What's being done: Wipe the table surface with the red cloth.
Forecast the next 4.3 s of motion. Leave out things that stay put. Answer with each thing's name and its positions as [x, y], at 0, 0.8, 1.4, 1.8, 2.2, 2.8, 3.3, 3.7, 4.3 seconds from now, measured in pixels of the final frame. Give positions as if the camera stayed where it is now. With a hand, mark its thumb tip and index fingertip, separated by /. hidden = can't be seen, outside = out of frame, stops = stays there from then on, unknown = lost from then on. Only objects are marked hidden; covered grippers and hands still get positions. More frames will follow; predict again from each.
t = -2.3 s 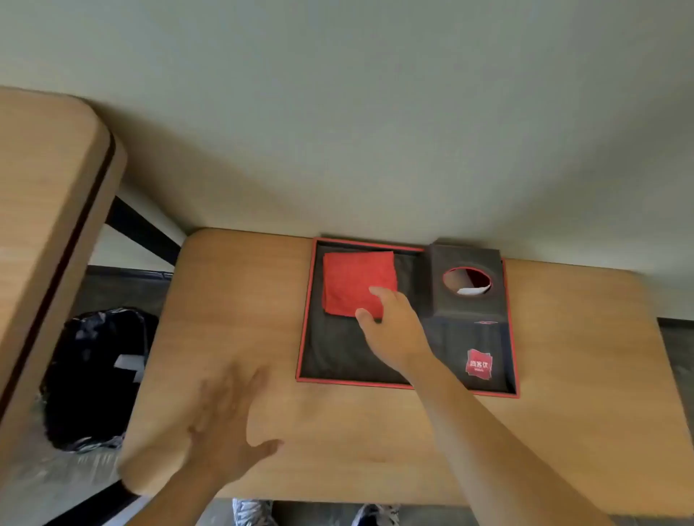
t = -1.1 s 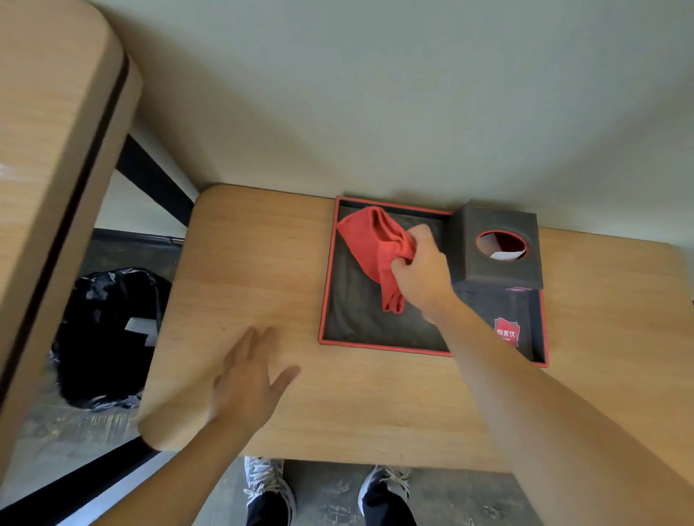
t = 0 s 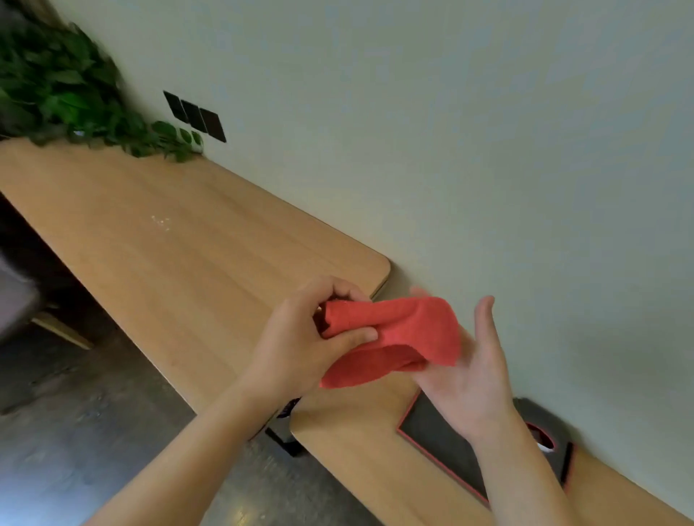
red cloth: [390, 337] [6, 321] [150, 224] [151, 208] [155, 192] [172, 220] [128, 237] [107, 269] [206, 205]
left hand: [375, 333]/[367, 306] outside/[1, 257] [72, 252]/[83, 256] [90, 226]/[98, 227] [110, 219]/[113, 208] stops
right hand: [473, 291]/[405, 294] outside/[23, 293] [148, 212]/[154, 214] [151, 194]/[157, 195] [144, 201]/[157, 186] [146, 217]/[181, 207] [104, 253]/[117, 233] [89, 282]/[108, 258] [191, 197]/[203, 189]

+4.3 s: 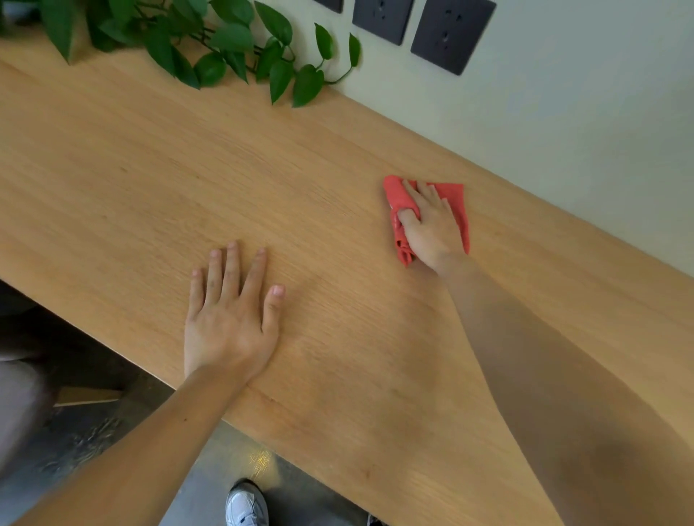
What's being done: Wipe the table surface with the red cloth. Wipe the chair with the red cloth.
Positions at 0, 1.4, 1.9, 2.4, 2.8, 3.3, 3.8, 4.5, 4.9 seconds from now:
red cloth: [426, 217] [328, 428] outside outside hidden hidden hidden outside outside
left hand: [275, 283]/[257, 246] [271, 281]/[256, 247] [256, 292]/[289, 297] outside unknown
right hand: [404, 205]/[407, 180] [312, 474]/[280, 420] [353, 523]/[351, 496] outside unknown

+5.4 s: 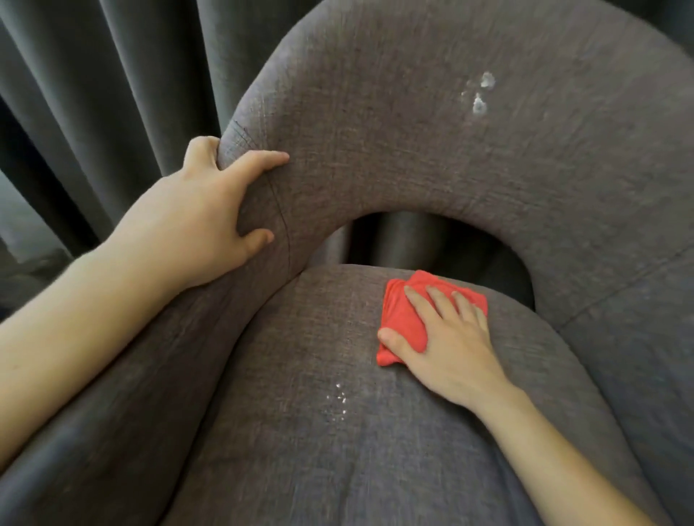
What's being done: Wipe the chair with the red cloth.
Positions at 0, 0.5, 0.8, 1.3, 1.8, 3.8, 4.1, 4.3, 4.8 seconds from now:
red cloth: [428, 317] [344, 421] [449, 309] [354, 436] [510, 373] outside [448, 418] [493, 247] outside
left hand: [274, 238]/[283, 150] [273, 233]/[280, 147] [270, 230]/[283, 148] [270, 229]/[284, 147] [272, 230]/[285, 148] [275, 229]/[285, 148] [284, 188]/[286, 100] [312, 136]/[295, 31] [368, 81]/outside
right hand: [386, 328]/[408, 287] [323, 510]/[314, 412] [429, 336]/[430, 290] [327, 518]/[305, 441] [585, 352]/[523, 337] outside [508, 342]/[446, 342] [582, 184]/[511, 182] [531, 26]/outside

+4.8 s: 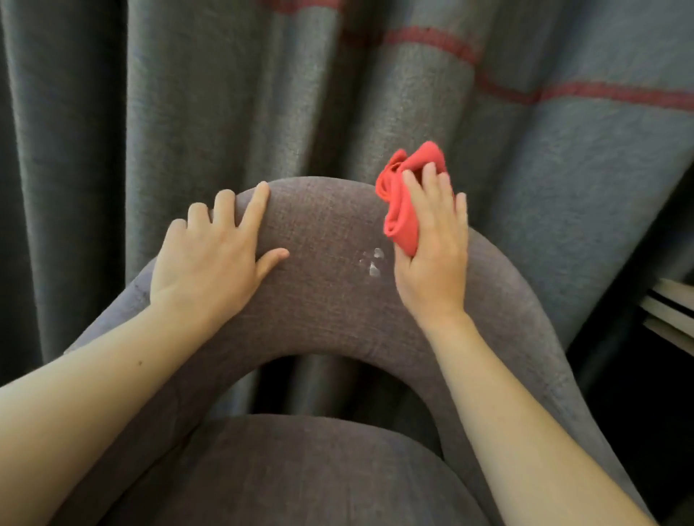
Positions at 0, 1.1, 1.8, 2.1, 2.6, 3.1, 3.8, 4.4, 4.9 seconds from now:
red cloth: [408, 193] [414, 295] [377, 283] [346, 332] [410, 233] [352, 347] [364, 431] outside hidden
left hand: [279, 252]/[252, 187] [272, 259]/[249, 191] [272, 257]/[251, 189] [271, 257]/[249, 189] [271, 257]/[249, 189] [271, 258]/[251, 188] [332, 305]/[331, 292] outside unknown
right hand: [400, 231]/[412, 176] [471, 251]/[440, 264] [355, 316]/[359, 274] [341, 345]/[336, 320] [387, 241]/[404, 216] [331, 373]/[324, 341] [395, 356]/[364, 355] outside unknown

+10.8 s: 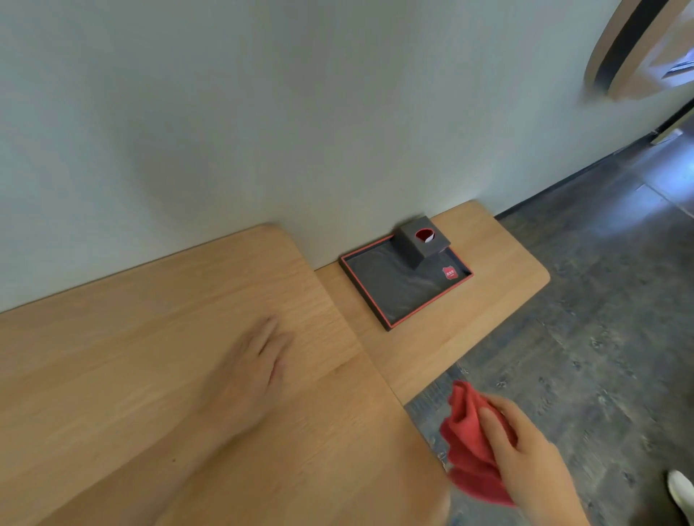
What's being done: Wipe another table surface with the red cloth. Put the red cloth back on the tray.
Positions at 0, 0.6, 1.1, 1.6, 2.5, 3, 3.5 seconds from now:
red cloth: [477, 445] [509, 377] outside outside [520, 206] [404, 262] [385, 260]
left hand: [285, 352]/[289, 331] [506, 292]/[496, 290] outside outside [510, 192]/[491, 203] [388, 258]/[365, 256] [388, 279]/[378, 260]
right hand: [474, 410]/[463, 395] [535, 356]/[489, 339] outside outside [532, 187]/[511, 178] [423, 256]/[411, 243] [388, 278]/[382, 259]

